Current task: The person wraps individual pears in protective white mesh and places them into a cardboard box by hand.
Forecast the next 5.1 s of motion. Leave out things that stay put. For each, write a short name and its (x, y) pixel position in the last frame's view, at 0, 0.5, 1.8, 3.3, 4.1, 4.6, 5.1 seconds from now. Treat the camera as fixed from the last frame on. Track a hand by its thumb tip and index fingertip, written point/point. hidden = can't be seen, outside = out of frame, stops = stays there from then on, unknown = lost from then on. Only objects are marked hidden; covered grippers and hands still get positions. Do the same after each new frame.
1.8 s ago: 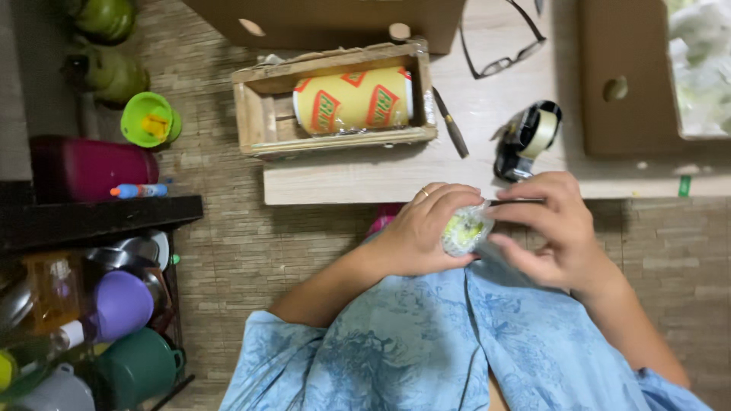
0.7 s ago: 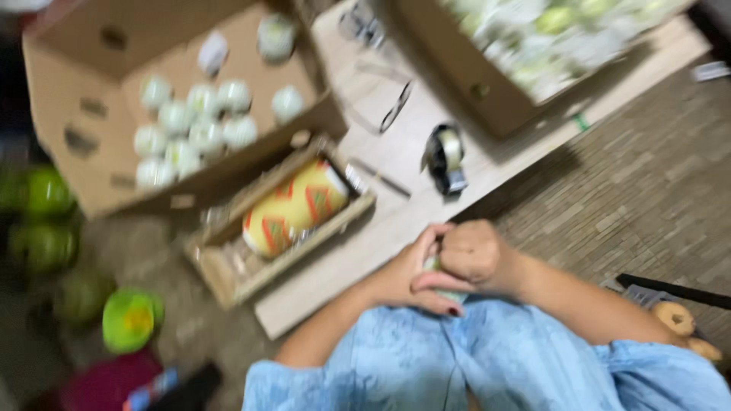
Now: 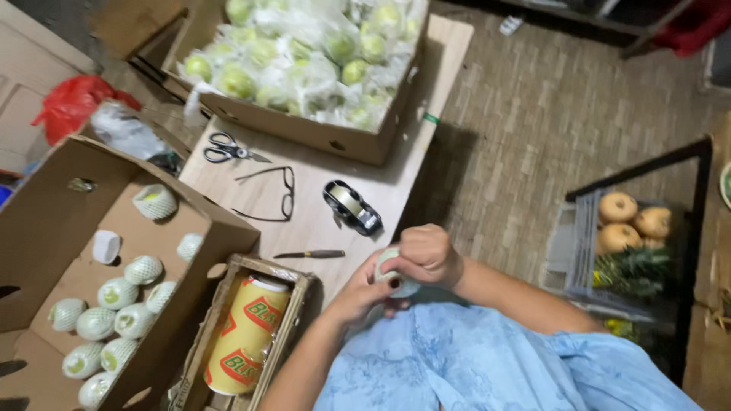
green pear in white foam net and cling film: (395, 272) (389, 268) (378, 250) (383, 258) (387, 259) (390, 265) (378, 287)
left hand: (399, 286)/(402, 253) (404, 287)/(376, 247) (392, 241)/(372, 227) (367, 235)/(382, 244) (393, 250)/(385, 247) (404, 271)/(386, 249) (403, 300)/(371, 258)
right hand: (386, 262)/(414, 270) (383, 258)/(403, 259) (369, 229)/(371, 226) (389, 257)/(402, 248) (372, 244)/(387, 226) (381, 238)/(396, 237) (400, 303)/(393, 266)

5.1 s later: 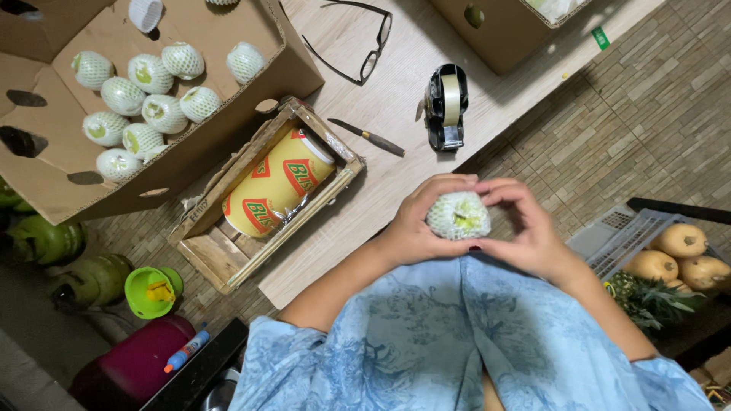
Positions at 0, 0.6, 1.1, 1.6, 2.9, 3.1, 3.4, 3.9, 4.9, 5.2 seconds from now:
green pear in white foam net and cling film: (458, 217) (457, 231) (458, 242) (460, 256) (462, 255) (466, 250) (463, 231) (453, 198) (438, 190) (439, 172)
left hand: (482, 247)/(473, 183) (477, 257)/(476, 198) (477, 286)/(473, 213) (473, 310)/(474, 228) (482, 289)/(472, 181) (479, 304)/(484, 187) (472, 267)/(466, 194) (447, 213)/(466, 196) (451, 190)/(441, 164) (453, 172)/(434, 137)
right hand: (469, 243)/(484, 202) (493, 225)/(498, 220) (564, 210)/(571, 193) (511, 287)/(501, 253) (449, 244)/(491, 244) (460, 255)/(501, 239) (515, 178)/(519, 209) (472, 147)/(472, 185) (459, 193)/(475, 166) (457, 134)/(464, 133)

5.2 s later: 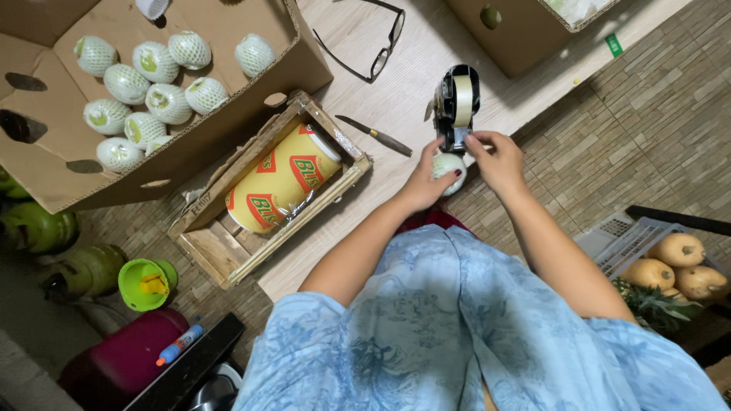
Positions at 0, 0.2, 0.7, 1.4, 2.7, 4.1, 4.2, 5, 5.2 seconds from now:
green pear in white foam net and cling film: (448, 172) (458, 171) (459, 170) (458, 176) (458, 173) (453, 191) (414, 189) (186, 102) (183, 88)
left hand: (462, 172)/(443, 136) (472, 171)/(460, 137) (471, 167)/(450, 138) (460, 157)/(455, 156) (471, 167)/(461, 157) (470, 206)/(450, 171) (430, 201)/(405, 162) (201, 105)/(204, 89) (199, 94)/(190, 68)
right hand: (467, 134)/(474, 133) (459, 140)/(463, 136) (474, 177)/(500, 165) (461, 182)/(480, 172) (451, 155)/(458, 150) (456, 176)/(452, 173) (452, 182)/(450, 180) (237, 24)/outside (239, 19)/outside

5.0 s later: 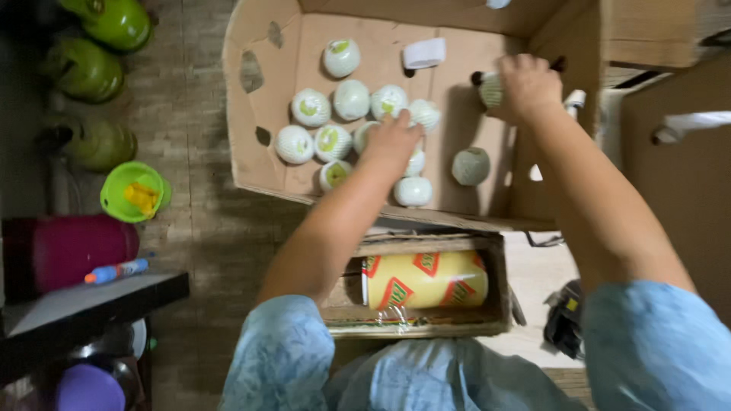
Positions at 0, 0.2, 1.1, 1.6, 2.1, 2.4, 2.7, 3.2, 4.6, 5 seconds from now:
green pear in white foam net and cling film: (394, 131) (397, 117) (414, 137) (414, 137) (414, 137) hidden hidden hidden hidden hidden
green pear in white foam net: (495, 90) (497, 80) (522, 305) (525, 363) (513, 366) (512, 362) (523, 339) (526, 262) (535, 278) (535, 278)
left hand: (404, 144)/(415, 133) (407, 132)/(417, 109) (520, 336)/(511, 271) outside/(534, 343) (522, 354)/(522, 343) (527, 363)/(523, 345) (544, 358)/(505, 305) (395, 308)/(394, 295) (405, 268)/(412, 262) (422, 264)/(431, 253)
right hand: (488, 115)/(507, 65) (480, 104)/(510, 56) (537, 311)/(547, 269) (534, 339)/(526, 318) (506, 404)/(540, 352) (503, 391)/(523, 345) (524, 355)/(522, 325) (517, 276)/(544, 252) (420, 266)/(421, 261) (455, 259)/(457, 255)

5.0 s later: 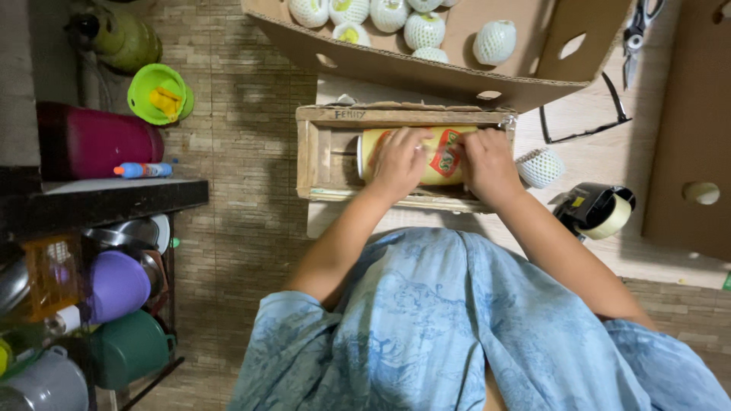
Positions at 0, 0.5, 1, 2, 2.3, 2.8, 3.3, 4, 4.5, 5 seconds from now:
green pear in white foam net: (539, 167) (539, 165) (499, 176) (424, 204) (424, 195) (432, 162) (421, 240) (420, 227) (418, 231) (415, 232)
small knife with dark handle: (531, 208) (531, 208) (531, 208) (531, 208) (531, 208) (531, 208) (531, 208) (519, 196) (464, 230) (400, 227)
left hand: (424, 147)/(433, 136) (445, 184)/(454, 176) (452, 263)/(460, 258) (448, 178)/(433, 149) (422, 211)/(433, 184) (436, 192)/(422, 129) (423, 242)/(376, 199) (428, 221)/(420, 209) (424, 234)/(419, 213) (428, 233)/(421, 211)
right hand: (459, 148)/(461, 143) (526, 180)/(555, 147) (480, 192)/(515, 149) (422, 185)/(442, 198) (433, 173)/(426, 141) (437, 185)/(431, 143) (421, 259)/(424, 217) (513, 199)/(522, 178) (481, 227)/(477, 220) (419, 223)/(420, 217)

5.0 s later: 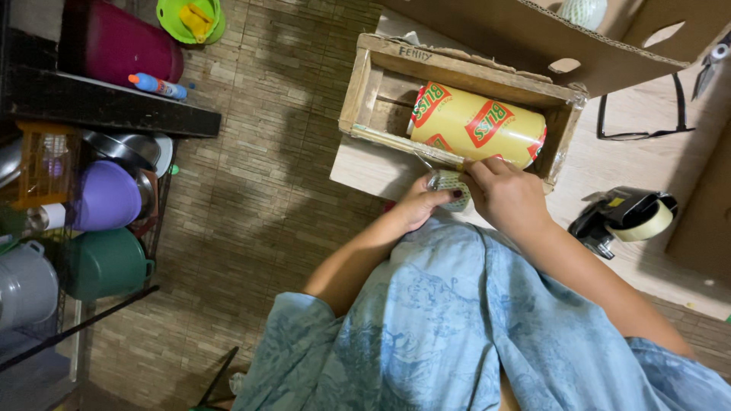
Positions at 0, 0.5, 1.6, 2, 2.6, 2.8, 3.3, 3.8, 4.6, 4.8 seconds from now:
green pear in white foam net: (449, 191) (450, 191) (459, 199) (588, 226) (579, 232) (573, 232) (571, 254) (579, 212) (606, 228) (570, 246)
small knife with dark handle: (457, 167) (514, 191) (552, 167) stops
left hand: (462, 195)/(458, 173) (458, 193)/(456, 178) (480, 224)/(464, 177) (588, 284)/(621, 190) (565, 275)/(608, 194) (576, 273)/(617, 213) (551, 292)/(594, 232) (558, 223)/(626, 221) (613, 242)/(611, 210) (582, 257)/(586, 235)
right hand: (466, 175)/(469, 169) (530, 207)/(524, 195) (530, 220)/(580, 174) (540, 258)/(619, 208) (629, 234)/(628, 226) (692, 258)/(693, 250) (571, 248)/(585, 252) (628, 170)/(608, 206) (618, 251)/(645, 240) (620, 270)/(631, 263)

